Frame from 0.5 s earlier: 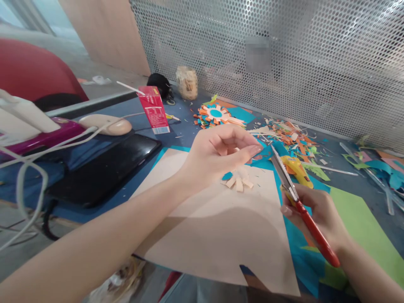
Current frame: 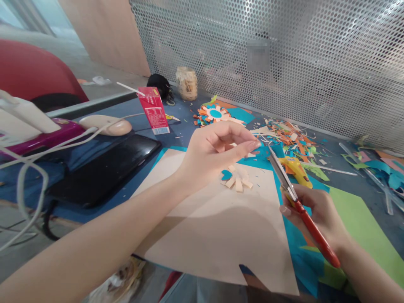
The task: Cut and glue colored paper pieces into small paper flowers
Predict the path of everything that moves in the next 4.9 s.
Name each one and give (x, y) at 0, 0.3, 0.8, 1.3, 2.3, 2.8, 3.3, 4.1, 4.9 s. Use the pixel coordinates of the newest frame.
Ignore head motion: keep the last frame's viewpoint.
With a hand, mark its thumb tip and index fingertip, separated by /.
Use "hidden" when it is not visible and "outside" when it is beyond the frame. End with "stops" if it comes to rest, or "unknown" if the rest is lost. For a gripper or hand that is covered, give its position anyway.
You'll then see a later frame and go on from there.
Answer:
large scissors with red and yellow handles: (294, 197) (294, 198) (293, 198) (292, 197) (291, 192) (292, 192) (304, 182) (309, 179) (311, 180)
small blue paper strip: (263, 150) (262, 149) (259, 147) (262, 149) (261, 147) (260, 146) (267, 183) (270, 189) (270, 191)
left hand: (260, 146)/(254, 146) (261, 145)/(254, 144) (254, 140)/(254, 141) (254, 147)/(261, 136) (258, 151)/(258, 141) (255, 151)/(256, 144) (267, 180)/(268, 172) (267, 187)/(270, 184) (268, 188)/(271, 182)
right hand: (276, 206)/(295, 214) (275, 206)/(296, 214) (274, 207)/(298, 216) (274, 207)/(295, 216) (276, 200)/(290, 209) (275, 204)/(297, 212) (276, 195)/(282, 192) stops

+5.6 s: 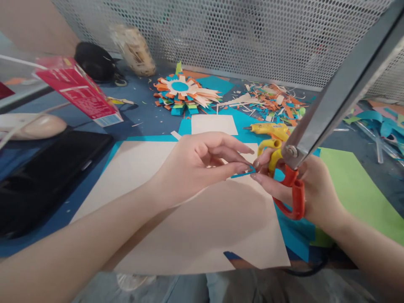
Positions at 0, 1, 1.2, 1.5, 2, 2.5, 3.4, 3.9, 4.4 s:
large scissors with red and yellow handles: (295, 147) (292, 151) (288, 152) (287, 152) (284, 152) (283, 154) (302, 148) (302, 150) (297, 150)

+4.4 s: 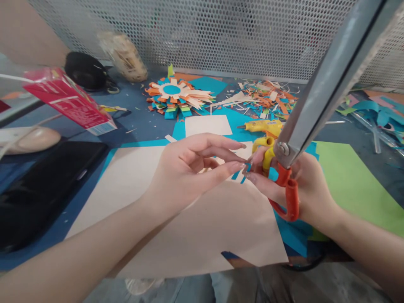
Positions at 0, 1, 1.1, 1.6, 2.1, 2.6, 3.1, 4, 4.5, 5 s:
large scissors with red and yellow handles: (288, 146) (290, 144) (289, 146) (289, 146) (289, 147) (291, 144) (268, 166) stops
small blue paper strip: (244, 170) (241, 172) (242, 173) (243, 172) (243, 172) (240, 168) (216, 143) (214, 140) stops
left hand: (242, 167)/(243, 149) (240, 171)/(244, 159) (242, 171)/(244, 159) (240, 171)/(244, 159) (241, 171)/(243, 161) (240, 167)/(239, 158) (214, 137)/(202, 111) (212, 134)/(198, 110) (210, 130)/(202, 110) (209, 130)/(202, 112)
right hand: (248, 176)/(256, 171) (250, 175)/(256, 172) (249, 176)/(256, 172) (250, 177)/(257, 172) (250, 178)/(256, 171) (246, 177)/(257, 171) (242, 181)/(258, 173) (247, 177)/(258, 174) (246, 175)/(256, 170) (246, 174)/(258, 170)

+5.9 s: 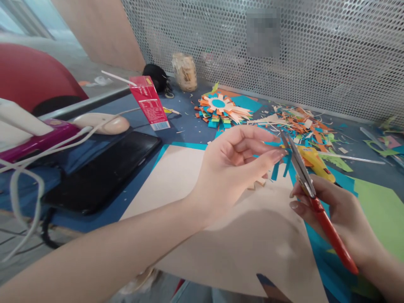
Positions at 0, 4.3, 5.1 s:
small blue paper strip: (283, 161) (278, 151) (290, 165)
left hand: (283, 155)/(273, 144) (274, 145)/(236, 132) (287, 165)/(257, 154)
right hand: (286, 199)/(295, 198) (290, 197)/(309, 208) (293, 195)/(300, 203)

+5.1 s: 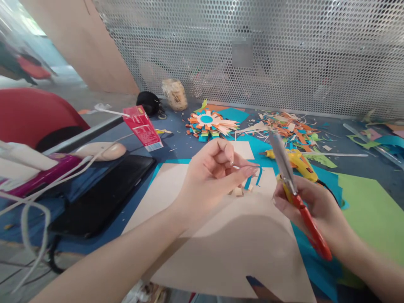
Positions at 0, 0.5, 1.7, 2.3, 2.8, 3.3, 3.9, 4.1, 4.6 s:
large scissors with red and yellow handles: (292, 189) (306, 187) (339, 174) (341, 178) (338, 178) (335, 177) (331, 180) (339, 178) (348, 177)
small blue paper strip: (258, 172) (267, 196) (277, 185) (280, 186) (277, 188) (277, 187) (275, 193) (278, 192) (280, 189)
left hand: (256, 171)/(230, 165) (270, 189)/(253, 181) (279, 198)/(267, 185) (279, 184)/(272, 183) (275, 184)/(269, 191) (272, 186)/(268, 191) (268, 193)/(269, 197) (269, 192)/(270, 195) (277, 202)/(265, 196)
right hand: (272, 197)/(281, 203) (274, 193)/(280, 191) (287, 189)/(301, 188) (287, 191)/(301, 187) (288, 190)/(301, 188) (286, 189)/(296, 189) (285, 191)/(296, 190) (289, 188)/(302, 189) (291, 186)/(307, 187)

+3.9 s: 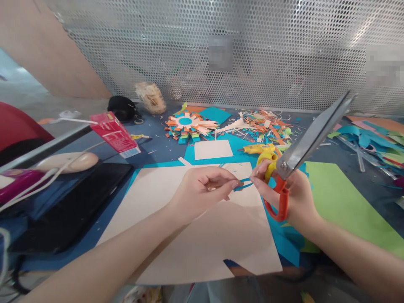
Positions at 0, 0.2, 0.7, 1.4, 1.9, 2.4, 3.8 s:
large scissors with red and yellow handles: (285, 166) (289, 164) (294, 162) (295, 162) (295, 163) (293, 165) (285, 169)
left hand: (237, 183)/(239, 187) (238, 183)/(240, 185) (245, 191)/(236, 187) (243, 182)/(236, 181) (237, 179)/(237, 182) (237, 180)/(236, 184) (242, 181)/(240, 177)

